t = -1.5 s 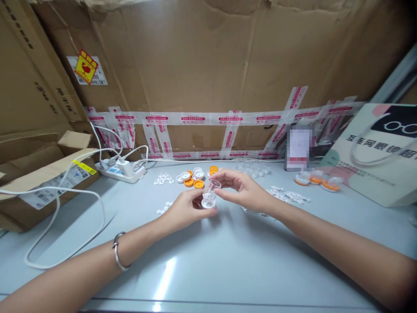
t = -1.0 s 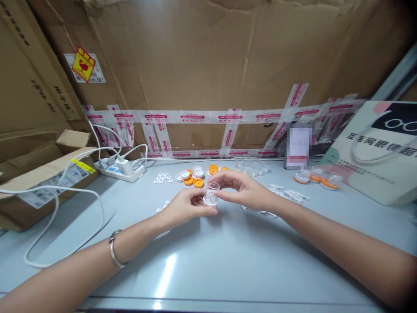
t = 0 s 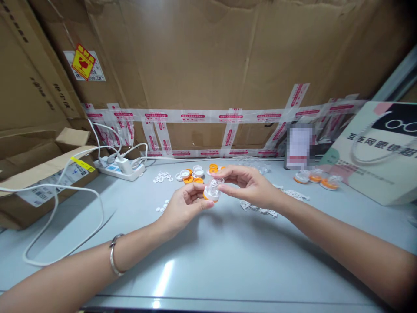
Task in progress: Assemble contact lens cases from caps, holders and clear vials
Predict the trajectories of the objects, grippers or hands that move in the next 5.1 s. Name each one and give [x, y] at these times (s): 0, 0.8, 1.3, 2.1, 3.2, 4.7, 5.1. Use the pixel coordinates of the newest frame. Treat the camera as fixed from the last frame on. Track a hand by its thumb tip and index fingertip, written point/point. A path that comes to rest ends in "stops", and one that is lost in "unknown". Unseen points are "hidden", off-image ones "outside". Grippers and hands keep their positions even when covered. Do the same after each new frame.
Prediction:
clear plastic vial: [214, 185] [215, 187] [204, 182] [204, 184] [201, 177] [206, 185] [200, 182]
orange cap with white lens holder: [211, 194] [213, 199] [204, 188] [205, 191] [206, 188] [207, 198] [206, 207]
left hand: [215, 202]/[212, 193] [219, 204]/[216, 193] [209, 192]/[209, 180] [212, 195]/[211, 184] [208, 189]/[210, 183] [200, 189]/[209, 172] [199, 188]/[204, 173]
right hand: [221, 191]/[213, 180] [211, 192]/[218, 185] [211, 190]/[203, 180] [211, 196]/[214, 192] [213, 187]/[205, 183] [206, 197]/[197, 194] [205, 211]/[194, 200]

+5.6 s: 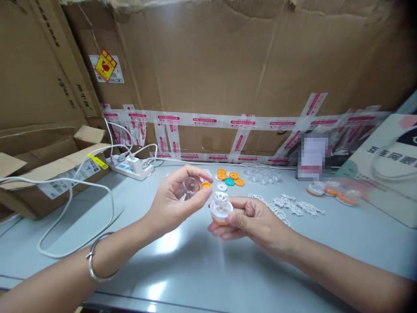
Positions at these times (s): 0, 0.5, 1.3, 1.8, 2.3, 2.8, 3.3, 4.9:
clear plastic vial: [192, 187] [196, 199] [200, 183] [217, 200] [219, 201] [217, 208] [294, 153] hidden
orange cap with white lens holder: [221, 213] [221, 218] [218, 217] [221, 218] [220, 214] [218, 223] [287, 163] hidden
left hand: [210, 188]/[210, 182] [220, 205]/[213, 207] [203, 176]/[210, 174] [224, 205]/[232, 188] [218, 198]/[232, 187] [217, 204]/[233, 194] [207, 183]/[218, 186] [169, 180]/[171, 182]
right hand: [224, 215]/[212, 213] [220, 224]/[205, 209] [218, 215]/[209, 220] [220, 214]/[211, 215] [221, 209]/[215, 214] [222, 216]/[213, 221] [287, 161]/[282, 159] [303, 190]/[314, 201]

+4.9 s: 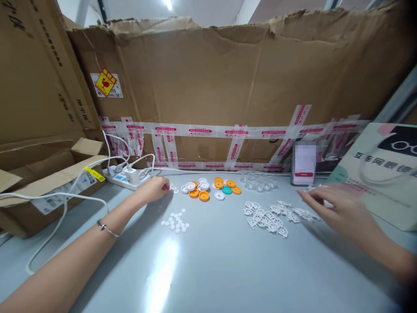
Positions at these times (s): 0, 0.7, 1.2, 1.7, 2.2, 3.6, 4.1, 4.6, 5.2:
teal cap: [227, 190] [227, 190] [228, 187] [216, 224] [216, 225] [217, 223] [217, 225] [217, 228] [218, 224]
white center gear: [171, 186] [214, 226] [217, 230] [217, 227] [216, 228] hidden hidden hidden hidden
small white gear: hidden hidden hidden hidden hidden [183, 199] hidden hidden [214, 223]
left hand: [166, 190]/[168, 192] [213, 229]/[217, 232] [213, 230]/[216, 222] [208, 226]/[211, 218] [216, 234]/[217, 228] [179, 202]/[183, 205] [214, 220]/[213, 225] [213, 223]/[212, 227] [211, 223]/[213, 222]
right hand: [296, 197]/[307, 208] [236, 193]/[233, 193] [233, 191]/[232, 194] [230, 224]/[222, 231] [224, 229]/[220, 233] [224, 231]/[221, 233] stops

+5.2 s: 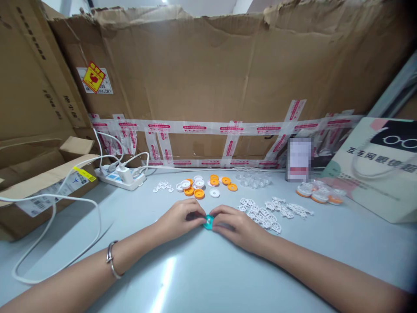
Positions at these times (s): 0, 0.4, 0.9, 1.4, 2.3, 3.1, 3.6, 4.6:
left hand: [205, 220]/[207, 220] [207, 222]/[208, 219] [205, 221]/[210, 220] [205, 222]/[211, 221] [203, 224]/[210, 224] [203, 223]/[211, 223] [192, 209]/[197, 209] [179, 206]/[185, 210]
right hand: [216, 229]/[212, 229] [215, 224]/[210, 219] [215, 224]/[209, 220] [215, 224]/[208, 220] [215, 224]/[206, 222] [215, 224]/[209, 225] [215, 226]/[210, 224] [216, 229]/[208, 214]

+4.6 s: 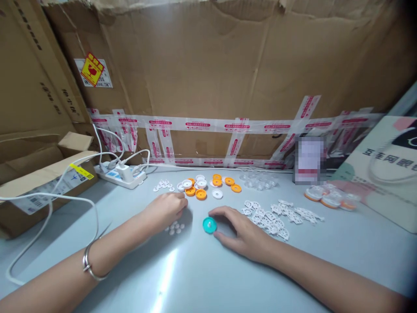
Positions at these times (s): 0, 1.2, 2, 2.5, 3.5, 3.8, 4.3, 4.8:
small white gear: hidden hidden [174, 213] [208, 212] [212, 227] stops
left hand: [179, 208]/[185, 212] [194, 222]/[208, 226] [173, 213]/[176, 215] [200, 213]/[208, 212] [210, 233]/[210, 224] stops
right hand: [218, 234]/[210, 218] [215, 233]/[209, 222] [217, 235]/[210, 217] [225, 221]/[222, 216] [219, 227]/[214, 229] [218, 230]/[212, 230] [220, 231]/[212, 231] [221, 228]/[213, 228]

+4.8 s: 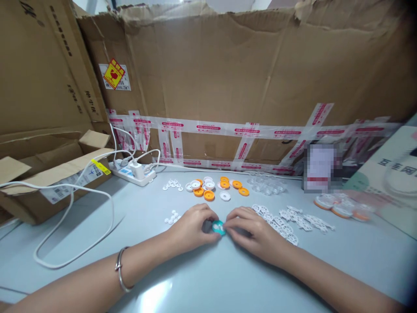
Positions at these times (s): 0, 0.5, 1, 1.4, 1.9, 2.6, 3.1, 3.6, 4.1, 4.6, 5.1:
white round cover disc: hidden [219, 195] [216, 188] [216, 183] [230, 211] [224, 219] [221, 220] [219, 223] [221, 227] stops
left hand: [220, 234]/[221, 225] [218, 236]/[221, 225] [221, 238]/[222, 225] [221, 239]/[220, 224] [223, 240]/[224, 226] [224, 241]/[218, 224] [227, 241]/[216, 224] [229, 240]/[217, 226] [227, 240]/[219, 225] [227, 239]/[219, 227] [224, 238]/[218, 227]
right hand: [231, 228]/[223, 228] [214, 198]/[210, 197] [213, 189]/[211, 190] [218, 186]/[217, 189] [230, 208]/[226, 205] [220, 215]/[220, 222] [218, 217]/[221, 226] [215, 227]/[219, 228] [219, 236]/[219, 232] [223, 235]/[215, 228] [227, 233]/[212, 225]

